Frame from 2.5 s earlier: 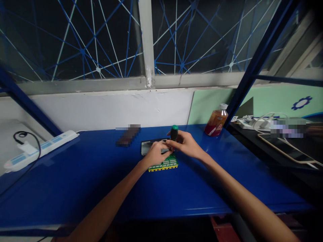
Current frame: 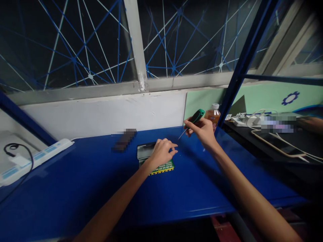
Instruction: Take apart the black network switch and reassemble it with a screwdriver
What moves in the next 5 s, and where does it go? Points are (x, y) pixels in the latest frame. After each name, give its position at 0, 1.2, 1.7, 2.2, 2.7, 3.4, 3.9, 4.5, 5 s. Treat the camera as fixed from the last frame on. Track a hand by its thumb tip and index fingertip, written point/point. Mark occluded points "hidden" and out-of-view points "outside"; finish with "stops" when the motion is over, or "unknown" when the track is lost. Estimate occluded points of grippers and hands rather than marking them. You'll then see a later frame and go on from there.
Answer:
green and black screwdriver: (193, 120) (159, 147) (158, 148) (160, 150) (158, 148) stops
left hand: (177, 151)/(179, 148) (159, 163)/(162, 164) (160, 165)/(158, 165) (160, 165)/(155, 166) (161, 167)/(160, 164) (160, 166)/(162, 165) (161, 166)/(161, 164) (161, 166)/(163, 163) (161, 166)/(160, 166)
right hand: (186, 121)/(187, 123) (153, 156)/(155, 155) (153, 156)/(159, 153) (152, 159)/(152, 150) (152, 158)/(154, 153) stops

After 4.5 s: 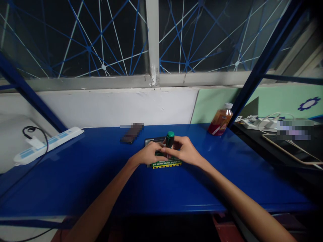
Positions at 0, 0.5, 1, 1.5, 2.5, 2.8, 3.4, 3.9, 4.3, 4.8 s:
green and black screwdriver: (170, 141) (170, 141) (170, 141) (170, 140) (175, 137) (180, 133) (211, 121) (199, 128) (178, 128) (158, 134)
left hand: (169, 160)/(171, 157) (169, 159)/(168, 160) (170, 160)/(169, 159) (170, 160)/(171, 156) (170, 159)/(170, 155) (169, 155)/(168, 155) (187, 151)/(187, 151) (163, 146)/(165, 145) (155, 147)/(157, 146) (157, 150)/(159, 149)
right hand: (163, 150)/(165, 148) (163, 152)/(163, 148) (164, 151)/(163, 147) (164, 150)/(164, 146) (167, 142)/(167, 142) (171, 137)/(172, 138) (204, 121)/(203, 123) (192, 127)/(195, 129) (172, 126)/(176, 131) (152, 137)/(159, 141)

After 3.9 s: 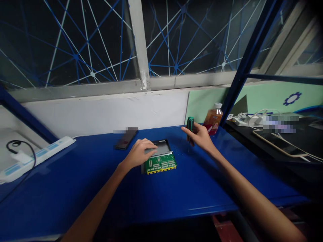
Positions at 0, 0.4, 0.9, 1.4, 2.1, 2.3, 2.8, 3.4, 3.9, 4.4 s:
green and black screwdriver: (190, 130) (169, 132) (150, 139) (149, 140) (148, 140) (146, 141) (146, 138) (145, 140) (146, 139) (148, 140)
left hand: (156, 150)/(159, 149) (148, 153)/(150, 152) (150, 155)/(153, 154) stops
right hand: (183, 130)/(187, 132) (163, 131)/(168, 135) (143, 143)/(151, 146) (142, 145)/(151, 147) (141, 146)/(150, 149) (140, 144)/(150, 144) (139, 140)/(143, 136) (139, 145)/(139, 138) (140, 143)/(142, 136) (140, 142)/(145, 135)

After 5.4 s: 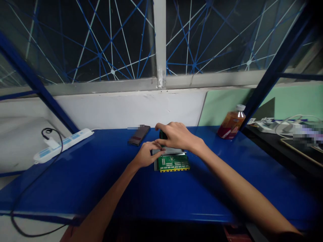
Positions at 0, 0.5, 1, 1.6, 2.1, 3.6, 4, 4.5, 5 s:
right hand: (158, 141)/(159, 132) (157, 139)/(160, 132) (155, 142)/(158, 131) (158, 141)/(157, 131) (156, 140)/(159, 130) (158, 141)/(156, 130) (160, 143)/(161, 134) (162, 145)/(164, 142) (163, 141)/(163, 134)

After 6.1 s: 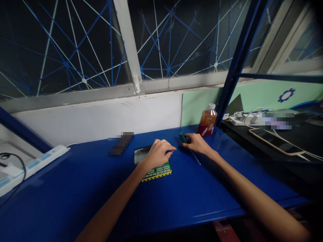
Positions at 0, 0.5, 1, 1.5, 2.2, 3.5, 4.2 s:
green and black screwdriver: (186, 143) (182, 146) (176, 148) stops
green circuit board with yellow ports: (156, 171) (156, 171) (156, 171) (156, 171) (156, 170) (155, 144) (154, 143)
left hand: (172, 152)/(177, 151) (144, 158)/(147, 155) (147, 182)/(147, 167) (145, 184)/(143, 168) (145, 182)/(142, 167) (143, 153)/(140, 139) (142, 153)/(138, 137)
right hand: (184, 144)/(184, 141) (182, 147)/(182, 145) (175, 150)/(178, 144) (175, 146)/(180, 138) (166, 180)/(167, 160) (167, 150)/(167, 135) (166, 149)/(166, 134)

